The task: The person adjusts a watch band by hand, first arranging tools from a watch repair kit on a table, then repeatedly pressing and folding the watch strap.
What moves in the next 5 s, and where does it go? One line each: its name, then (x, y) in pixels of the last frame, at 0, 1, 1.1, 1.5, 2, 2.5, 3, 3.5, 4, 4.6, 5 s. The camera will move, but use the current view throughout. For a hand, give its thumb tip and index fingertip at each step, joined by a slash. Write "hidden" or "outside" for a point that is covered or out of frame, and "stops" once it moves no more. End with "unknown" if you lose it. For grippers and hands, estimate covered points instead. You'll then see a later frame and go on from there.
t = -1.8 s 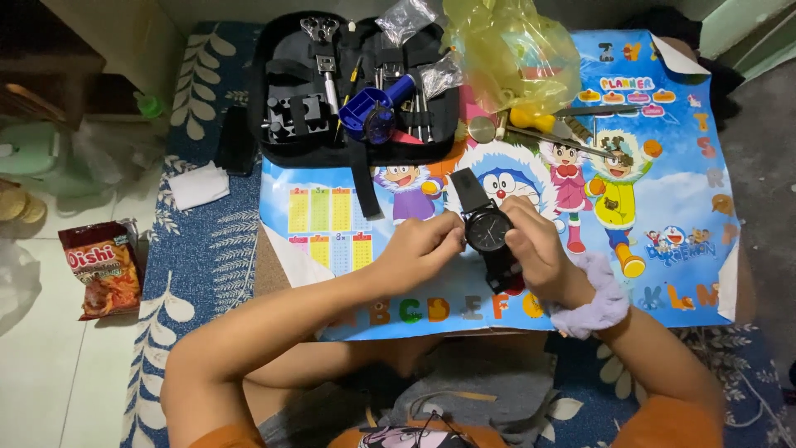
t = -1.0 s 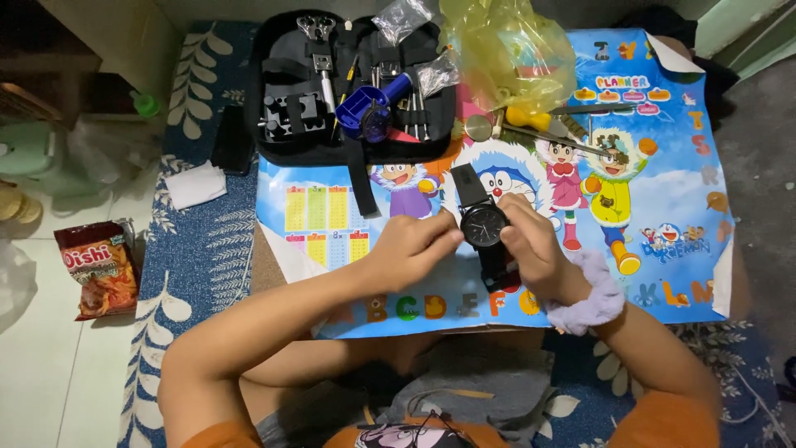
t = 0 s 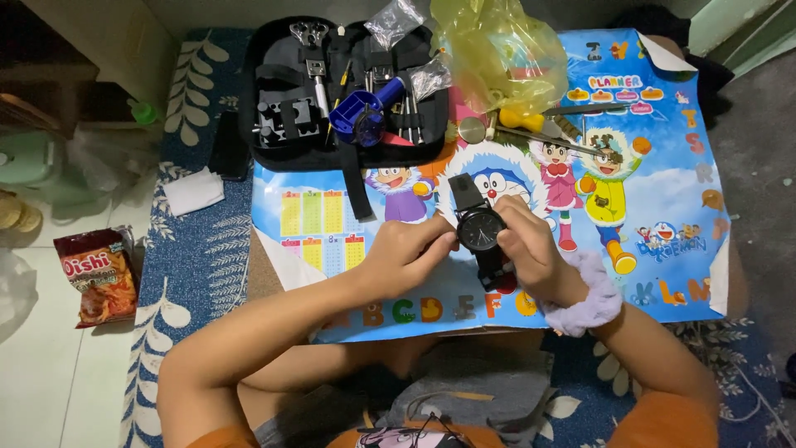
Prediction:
left hand: (450, 234)/(451, 248) (451, 240)/(453, 234) (456, 249)/(453, 235) (454, 240)/(455, 239) (455, 236)/(458, 239) (454, 239)/(451, 227) (442, 230)/(449, 235) (443, 227)/(447, 242) (454, 245)/(454, 234) (455, 243)/(453, 237) (444, 234)/(451, 246)

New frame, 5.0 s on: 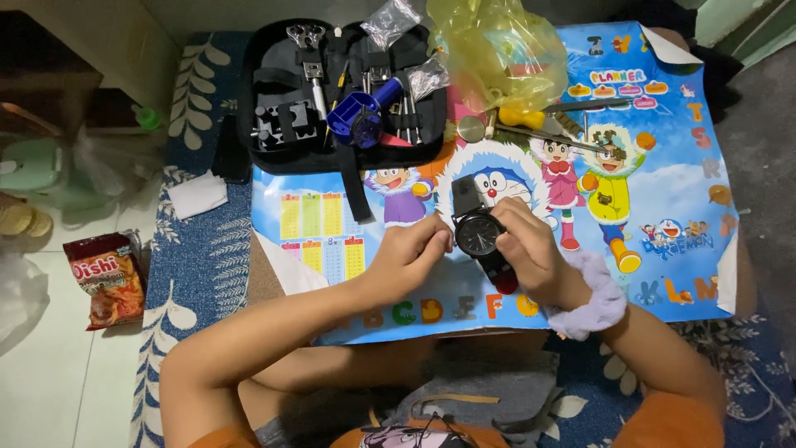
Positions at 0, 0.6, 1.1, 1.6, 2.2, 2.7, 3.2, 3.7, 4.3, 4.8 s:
left hand: (442, 234)/(450, 246) (452, 248)/(456, 248) (453, 252)/(457, 262) (448, 236)/(444, 269) (451, 245)/(452, 241) (452, 246)/(451, 247) (448, 236)/(448, 240) (456, 240)/(449, 236) (454, 239)/(456, 232) (450, 231)/(452, 226)
right hand: (499, 228)/(483, 245) (499, 235)/(484, 244) (481, 246)/(479, 248) (469, 258)/(481, 244) (474, 238)/(476, 237) stops

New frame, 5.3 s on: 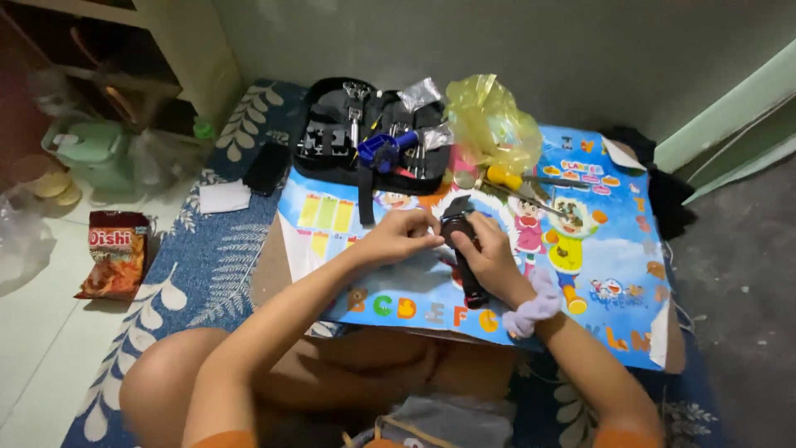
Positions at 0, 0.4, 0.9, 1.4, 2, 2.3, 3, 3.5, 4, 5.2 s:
left hand: (439, 245)/(437, 236) (434, 239)/(436, 236) (438, 238)/(441, 232) (439, 238)/(440, 234) (434, 239)/(437, 241) (431, 228)/(434, 240) (436, 240)/(435, 243) (434, 235)/(431, 250) stops

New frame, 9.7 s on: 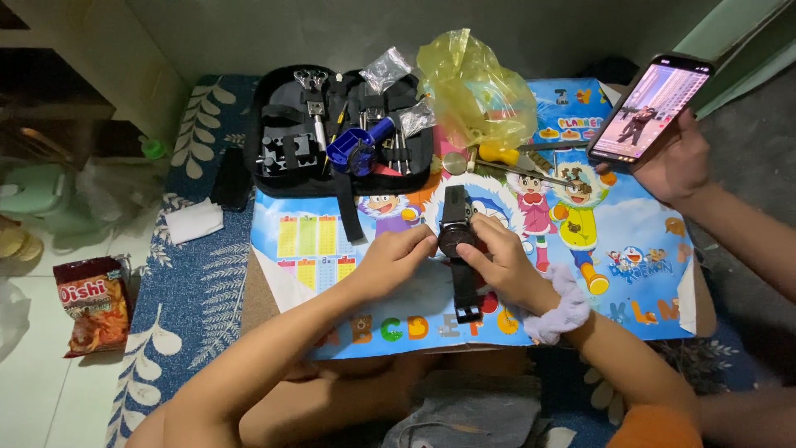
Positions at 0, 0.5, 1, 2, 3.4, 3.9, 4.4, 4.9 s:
left hand: (433, 240)/(432, 251) (432, 245)/(435, 238) (434, 244)/(435, 245) (433, 250)/(432, 246) (431, 260)/(431, 253) (429, 246)/(433, 253) stops

